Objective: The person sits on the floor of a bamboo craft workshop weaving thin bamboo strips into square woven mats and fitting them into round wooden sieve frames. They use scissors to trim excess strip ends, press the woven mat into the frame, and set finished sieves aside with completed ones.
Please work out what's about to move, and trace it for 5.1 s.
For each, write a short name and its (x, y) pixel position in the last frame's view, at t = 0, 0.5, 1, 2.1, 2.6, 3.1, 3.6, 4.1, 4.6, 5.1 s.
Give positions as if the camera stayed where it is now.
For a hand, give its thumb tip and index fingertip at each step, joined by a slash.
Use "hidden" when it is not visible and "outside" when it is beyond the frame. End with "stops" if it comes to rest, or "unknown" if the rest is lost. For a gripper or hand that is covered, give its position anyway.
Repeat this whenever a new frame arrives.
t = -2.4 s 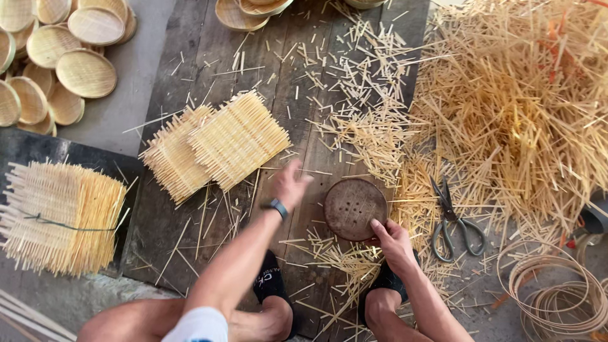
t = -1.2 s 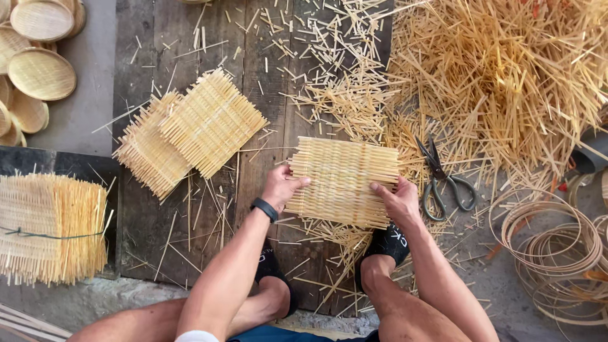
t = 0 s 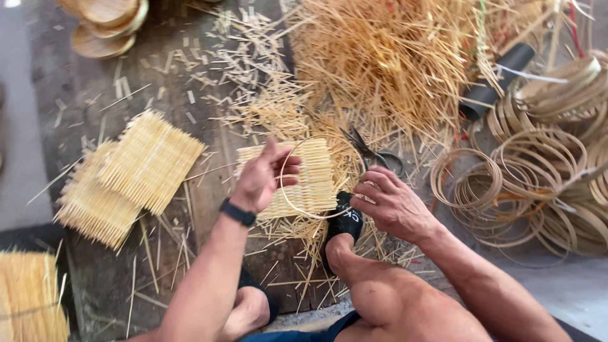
thin bamboo hoop: (317, 178) (318, 199) (308, 216) (297, 228) (315, 248) (300, 220) (306, 223) (289, 201) (277, 185) (287, 199)
left hand: (267, 146)/(289, 155) (280, 169)/(278, 188) (276, 167)/(274, 187) (258, 179)/(267, 180) (258, 169)/(274, 208) (270, 177)/(275, 199) (275, 181)/(269, 198) (253, 172)/(260, 185) (217, 162)/(221, 183) (244, 169)/(243, 190)
right hand: (377, 212)/(357, 202) (336, 154)/(344, 178) (315, 160)/(333, 185) (279, 185)/(276, 176) (284, 205)/(270, 202) (286, 185)/(288, 177) (284, 199)/(286, 193) (327, 153)/(310, 165) (323, 148)/(314, 176) (318, 157)/(330, 182)

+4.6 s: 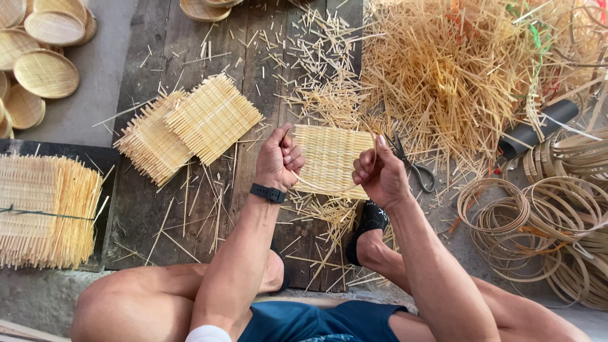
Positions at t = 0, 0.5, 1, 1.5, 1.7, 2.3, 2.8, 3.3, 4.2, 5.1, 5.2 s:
thin bamboo hoop: (333, 158) (336, 174) (329, 159) (327, 169) (326, 168) (321, 168) (318, 168) (329, 168) (325, 172) hidden hidden
black metal scissors: (409, 165) (409, 165) (409, 165) (409, 165) (409, 165) (409, 165) (409, 165) (409, 165) (409, 165) (403, 184) (400, 187)
left hand: (285, 124)/(283, 144) (305, 138)/(300, 156) (288, 141)/(292, 137) (300, 163)/(298, 158) (299, 160)/(296, 158) (296, 159)/(290, 155) (294, 156)/(289, 154) (323, 143)/(325, 139) (331, 147)/(326, 142) (340, 182)/(334, 144) (339, 185)/(337, 148)
right hand: (383, 135)/(368, 157) (374, 144)/(379, 168) (362, 154)/(362, 151) (355, 167)/(357, 161) (355, 166)/(358, 162) (348, 164)/(350, 159) (346, 160)/(347, 156) (307, 194)/(311, 160) (370, 122)/(365, 124) (404, 204)/(413, 195) (399, 204)/(400, 197)

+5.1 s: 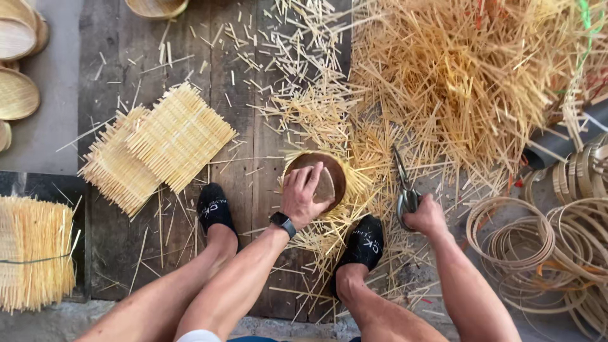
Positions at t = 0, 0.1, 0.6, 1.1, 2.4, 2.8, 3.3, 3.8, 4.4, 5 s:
round dark wooden mold: (315, 181) (317, 183) (314, 183) (320, 186) (313, 191) (317, 194) stops
square woven bamboo mat: (318, 179) (320, 180) (313, 181) (319, 186) (311, 188) (314, 191) stops
black metal scissors: (407, 188) (403, 194) (353, 208) (369, 194) (369, 187) (366, 188) (365, 187) (357, 186) (359, 187) (362, 187)
left hand: (329, 201)/(320, 162) (328, 205)/(323, 166) (331, 206)/(304, 165) (335, 205)/(309, 167) (325, 211)/(303, 166) (324, 209)/(309, 170) (315, 214)/(324, 176) (329, 213)/(306, 172) (321, 218)/(305, 172) (339, 211)/(301, 172)
right hand: (405, 215)/(417, 203) (399, 218)/(401, 208) (341, 220)/(351, 232) (376, 210)/(393, 203) (381, 197)/(392, 190) (383, 200)/(391, 190) (373, 201)/(392, 184) (369, 203)/(386, 182) (375, 198)/(384, 188) (371, 202)/(387, 188)

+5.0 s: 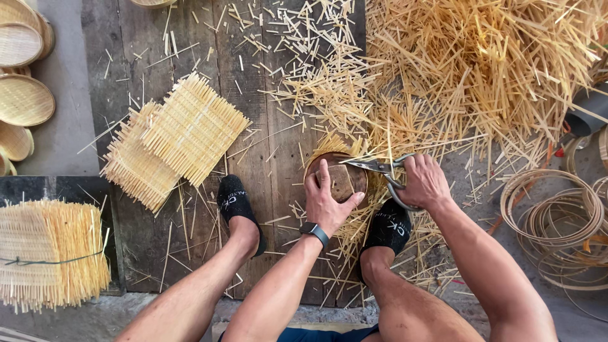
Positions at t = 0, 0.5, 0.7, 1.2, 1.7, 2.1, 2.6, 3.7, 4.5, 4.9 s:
round dark wooden mold: (336, 181) (339, 179) (338, 178) (335, 177) (336, 177) (336, 179) (344, 184) (342, 192) (332, 181) (348, 190)
square woven bamboo mat: (336, 176) (339, 174) (336, 174) (335, 174) hidden hidden hidden hidden (330, 180) (345, 167)
thin bamboo hoop: hidden hidden hidden hidden hidden hidden hidden (337, 194) (330, 180) (345, 167)
black metal scissors: (384, 168) (388, 171) (389, 170) (386, 169) (389, 166) (385, 164) (436, 149) stops
left hand: (361, 195)/(319, 157) (360, 197)/(319, 160) (352, 197)/(319, 156) (346, 194)/(320, 156) (336, 201)/(336, 159) (326, 202)/(348, 169) (336, 160)/(322, 147) (315, 187)/(310, 184) (316, 181)/(315, 176) (335, 163)/(336, 153)
right hand: (394, 184)/(410, 168) (398, 184)/(416, 170) (402, 179)/(413, 169) (404, 176)/(411, 169) (405, 176)/(414, 166) (402, 171)/(409, 168) (409, 180)/(421, 168) (365, 194)/(366, 191) (366, 183)/(362, 193) (349, 180)/(353, 169)

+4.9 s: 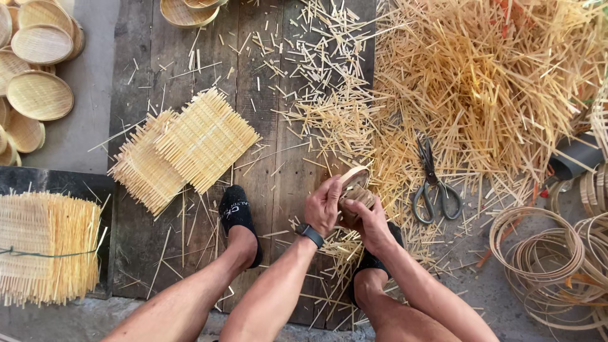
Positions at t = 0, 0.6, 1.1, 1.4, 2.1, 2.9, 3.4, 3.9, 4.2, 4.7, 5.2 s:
round dark wooden mold: (353, 203) (394, 200) (362, 206) (338, 198) (326, 204) (326, 204) hidden hidden hidden hidden hidden
square woven bamboo mat: (346, 188) (322, 174) hidden hidden hidden hidden hidden hidden hidden hidden hidden
thin bamboo hoop: (346, 188) (322, 174) hidden hidden hidden hidden hidden hidden hidden hidden hidden
square woven bamboo mat: (207, 141) (207, 141) (207, 141) (207, 141) (207, 136) (318, 165) (330, 198) stops
thin bamboo hoop: hidden hidden hidden hidden hidden hidden hidden hidden hidden (492, 219) (398, 202)
thin bamboo hoop: hidden hidden hidden hidden hidden hidden (536, 243) (536, 243) (533, 243) (513, 219) (494, 220)
left hand: (338, 183)/(338, 174) (303, 147)/(305, 150) (345, 195)/(354, 211) (320, 186)/(315, 179) (224, 174)/(207, 151) (296, 201)/(309, 192) (298, 197)/(290, 184) (287, 197)/(284, 187) (270, 191)/(254, 176) (253, 178)/(236, 164) (364, 177)/(380, 173)
right hand: (349, 201)/(353, 191) (416, 208)/(398, 196) (387, 205)/(369, 197) (361, 205)/(357, 201) (366, 214)/(359, 217) (403, 198)/(378, 196) (361, 203)/(361, 194) (374, 202)/(381, 195) (491, 260)/(500, 252) (475, 222)/(477, 215) (385, 248)/(389, 219)

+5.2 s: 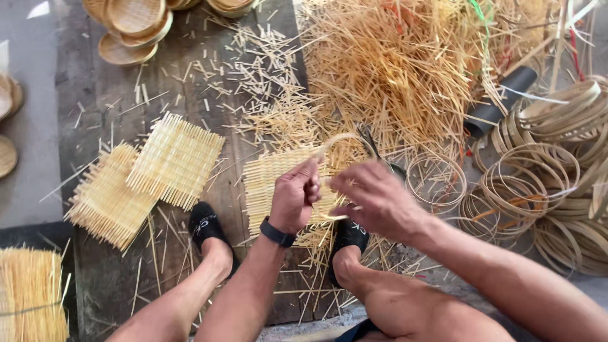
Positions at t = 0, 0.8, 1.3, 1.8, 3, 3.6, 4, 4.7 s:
square woven bamboo mat: (285, 193) (285, 193) (285, 193) (285, 193) (285, 193) (288, 186) (294, 180) (291, 190)
thin bamboo hoop: (344, 176) (330, 214) (304, 200) (293, 189) (297, 188) (295, 193) stops
left hand: (311, 160)/(324, 155) (283, 159)/(300, 184) (276, 162)/(271, 176) (261, 173)/(258, 174) (269, 188)/(265, 185) (271, 179)/(271, 174) (290, 166)/(292, 161) (292, 159)/(289, 161)
right hand: (336, 211)/(332, 184) (299, 191)/(296, 180) (323, 158)/(339, 176) (324, 175)/(328, 173) (321, 178)/(324, 174) (303, 200)/(306, 173) (286, 215)/(282, 188) (298, 161)/(299, 164)

